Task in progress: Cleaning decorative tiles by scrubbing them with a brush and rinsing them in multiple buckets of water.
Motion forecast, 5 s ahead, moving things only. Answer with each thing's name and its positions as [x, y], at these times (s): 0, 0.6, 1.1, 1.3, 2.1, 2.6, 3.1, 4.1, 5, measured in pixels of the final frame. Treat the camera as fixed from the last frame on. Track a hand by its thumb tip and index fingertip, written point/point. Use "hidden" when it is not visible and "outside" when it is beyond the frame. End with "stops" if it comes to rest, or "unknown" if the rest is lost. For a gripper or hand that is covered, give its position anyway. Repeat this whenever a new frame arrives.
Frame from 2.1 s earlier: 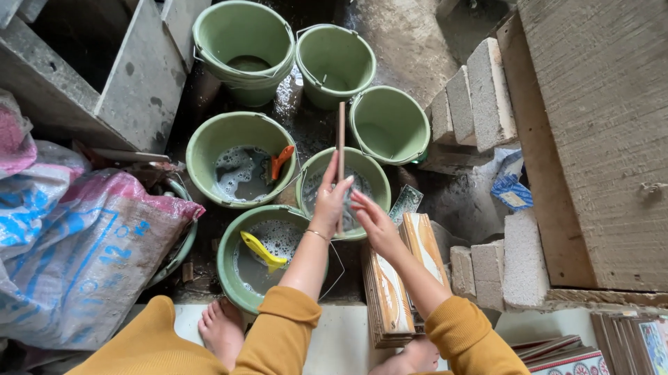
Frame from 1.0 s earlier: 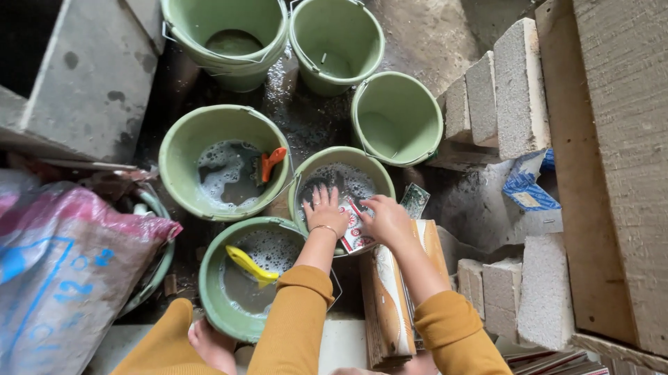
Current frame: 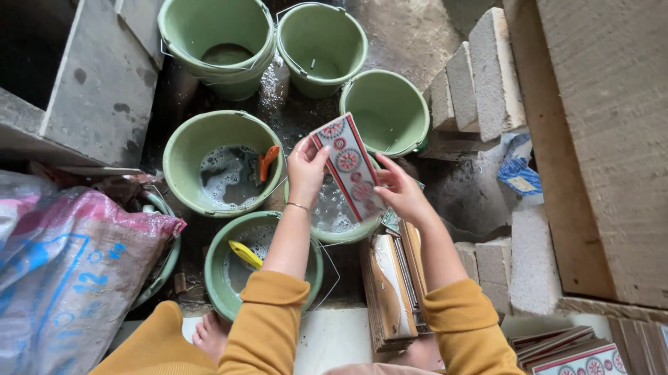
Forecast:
white tile with red floral pattern: [349, 169] [324, 171] [347, 149] [350, 147] [383, 120] [376, 122] stops
orange tile with white wave: [413, 253] [413, 253] [413, 253] [413, 253] [413, 253] [413, 253] [413, 253] [414, 240] [201, 160]
left hand: [328, 145]/[321, 132] [319, 175]/[319, 161] [311, 142]/[305, 128] [316, 141]/[309, 127] [370, 181]/[359, 157] [363, 189]/[356, 172] [381, 205]/[380, 185] [359, 185]/[362, 170] [189, 141]/[197, 140]
right hand: [374, 192]/[377, 154] [353, 214]/[356, 183] [403, 171]/[377, 167] [404, 171]/[379, 168] [424, 143]/[420, 146] [402, 148]/[409, 151] [416, 183]/[422, 176] [385, 219]/[404, 187] [261, 169]/[258, 167]

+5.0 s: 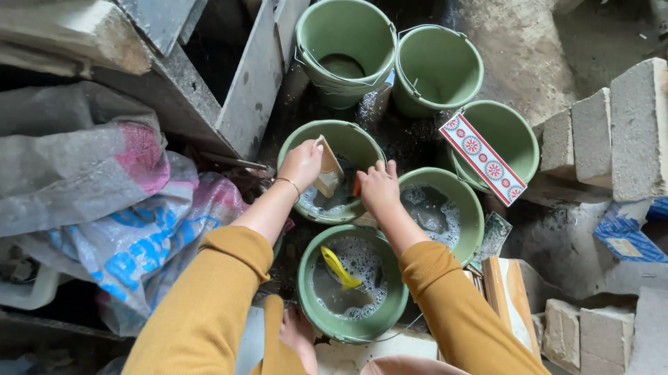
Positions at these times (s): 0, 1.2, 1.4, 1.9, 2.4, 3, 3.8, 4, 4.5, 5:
orange tile with white wave: [327, 167] [319, 168] [325, 172] [330, 168] [318, 171] [334, 172] [321, 161] [324, 171] [338, 166] [324, 153]
orange-handled brush: [357, 183] [343, 174] [333, 162] [347, 194] [338, 163] [355, 139] [345, 186] [346, 142] [349, 197] [344, 175]
left hand: [321, 147]/[321, 146] [306, 130]/[306, 149] [312, 124]/[312, 146] [326, 149]/[321, 147] [300, 133]/[297, 143] [331, 167]/[333, 162] [307, 155]/[308, 141] [309, 152]/[312, 140] [324, 153]/[337, 148] [312, 146]/[312, 122]
right hand: [364, 181]/[360, 178] [360, 185]/[355, 181] [351, 177]/[346, 171] [358, 195]/[356, 192] [358, 176]/[349, 168] [373, 160]/[369, 151] [359, 192]/[359, 189] [371, 163]/[363, 154] [354, 198]/[356, 197] [357, 185]/[354, 184]

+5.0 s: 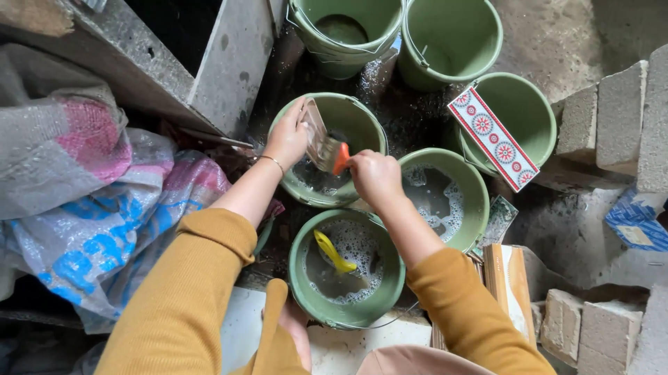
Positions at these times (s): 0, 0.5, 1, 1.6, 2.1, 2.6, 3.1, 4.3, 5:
orange tile with white wave: [316, 133] [316, 139] [312, 138] [310, 128] [304, 130] [297, 130] [306, 130] [304, 130] [303, 134]
orange-handled brush: [339, 157] [339, 133] [334, 128] [338, 167] [334, 161] [326, 150] [331, 132] [331, 160] [330, 138]
left hand: [304, 125]/[305, 96] [311, 115]/[319, 106] [297, 110]/[302, 115] [296, 109]/[300, 114] [286, 113]/[288, 116] [288, 133]/[281, 117] [299, 130]/[297, 115] [292, 119]/[293, 118] [291, 120]/[292, 120]
right hand: [353, 169]/[350, 167] [362, 155]/[356, 144] [356, 161]/[349, 142] [355, 185]/[347, 176] [354, 178]/[344, 171] [345, 167]/[340, 161] [355, 150]/[347, 144] [351, 174]/[343, 170] [354, 158]/[343, 147]

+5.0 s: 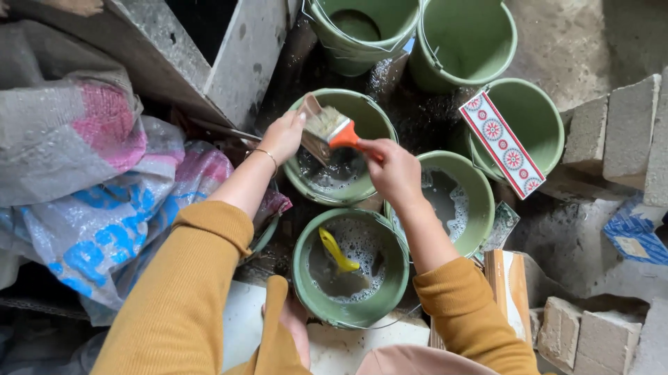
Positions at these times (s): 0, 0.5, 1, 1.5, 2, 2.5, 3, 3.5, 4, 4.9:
orange tile with white wave: [313, 129] [316, 129] [313, 131] [311, 128] [323, 133] [314, 135] [318, 128] [328, 137] [325, 151] [309, 135]
orange-handled brush: [342, 134] [344, 161] [350, 115] [339, 126] [347, 159] [343, 137] [344, 153] [349, 168] [376, 163] [348, 157]
left hand: [303, 114]/[302, 114] [304, 116]/[299, 113] [307, 137]/[300, 120] [308, 132]/[299, 122] [315, 139]/[313, 129] [310, 141]/[308, 129] [312, 139]/[312, 128] [309, 148]/[320, 124] [317, 136]/[323, 141] [295, 125]/[294, 114]
right hand: [365, 155]/[355, 143] [357, 172]/[356, 170] [369, 143]/[362, 129] [358, 153]/[348, 138] [356, 166]/[357, 169] [364, 165]/[356, 149] [363, 175]/[354, 164] [366, 185]/[358, 179] [396, 175]/[389, 169] [368, 163]/[364, 164]

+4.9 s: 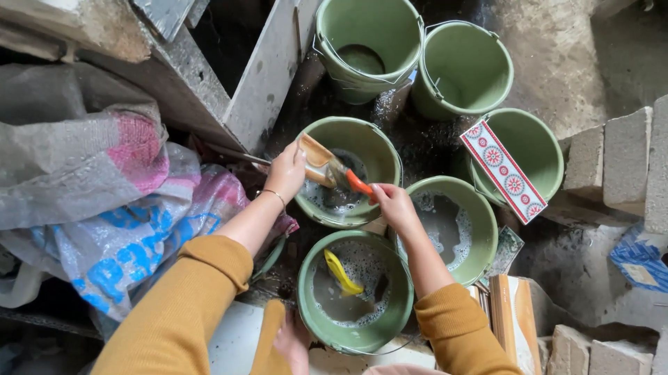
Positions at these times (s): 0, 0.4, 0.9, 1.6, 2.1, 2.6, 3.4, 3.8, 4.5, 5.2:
orange tile with white wave: [316, 160] [321, 160] [326, 168] [324, 177] [367, 243] [370, 236] [378, 240] [370, 238] [380, 245] [370, 241]
orange-handled brush: [353, 181] [351, 167] [345, 171] [333, 194] stops
yellow-handled brush: [342, 274] [342, 274] [342, 274] [342, 274] [388, 301] [415, 251] [365, 264] [430, 241] [366, 272] [445, 255]
left hand: [304, 151]/[302, 141] [310, 158]/[310, 142] [325, 143]/[324, 144] [299, 171]/[303, 147] [321, 234]/[318, 216] [326, 248]/[322, 242] [331, 251]/[332, 249] [337, 247]/[328, 245] [306, 254]/[324, 248] [350, 246]/[329, 237]
right hand: [372, 188]/[368, 188] [361, 179]/[362, 172] [364, 191]/[362, 180] [355, 264]/[351, 253] [376, 311]/[377, 305] [395, 253]/[397, 244] [351, 271]/[350, 263] [416, 248]/[411, 240] [355, 282]/[347, 275] [436, 256]/[434, 249]

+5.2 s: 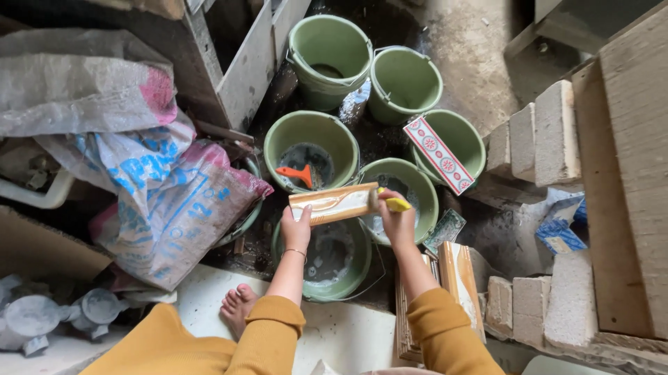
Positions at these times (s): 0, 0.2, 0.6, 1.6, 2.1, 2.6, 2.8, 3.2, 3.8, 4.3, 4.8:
orange tile with white wave: [333, 204] [339, 203] [341, 203] [344, 203] [344, 201] [343, 203] [340, 203] [337, 192] [333, 204] [343, 202] [329, 225]
yellow-handled brush: [389, 203] [347, 213] [351, 209] [373, 223] [346, 225] [347, 209] [379, 196] [427, 195] [387, 199] [335, 261] [363, 205]
left hand: [316, 207]/[299, 204] [314, 215]/[286, 193] [324, 227]/[309, 200] [306, 229]/[310, 203] [305, 231]/[305, 196] [304, 232]/[303, 196] [307, 232]/[309, 203] [320, 189]/[311, 188] [305, 201]/[299, 199] [303, 205]/[294, 192] [312, 226]/[310, 201]
right hand: [382, 202]/[379, 195] [338, 215]/[335, 211] [335, 210]/[334, 204] [356, 225]/[356, 219] [336, 232]/[330, 222] [333, 208]/[334, 201] [363, 195]/[365, 190] [416, 188]/[419, 180] [375, 202]/[375, 193] [332, 265]/[330, 258] [355, 213]/[352, 202]

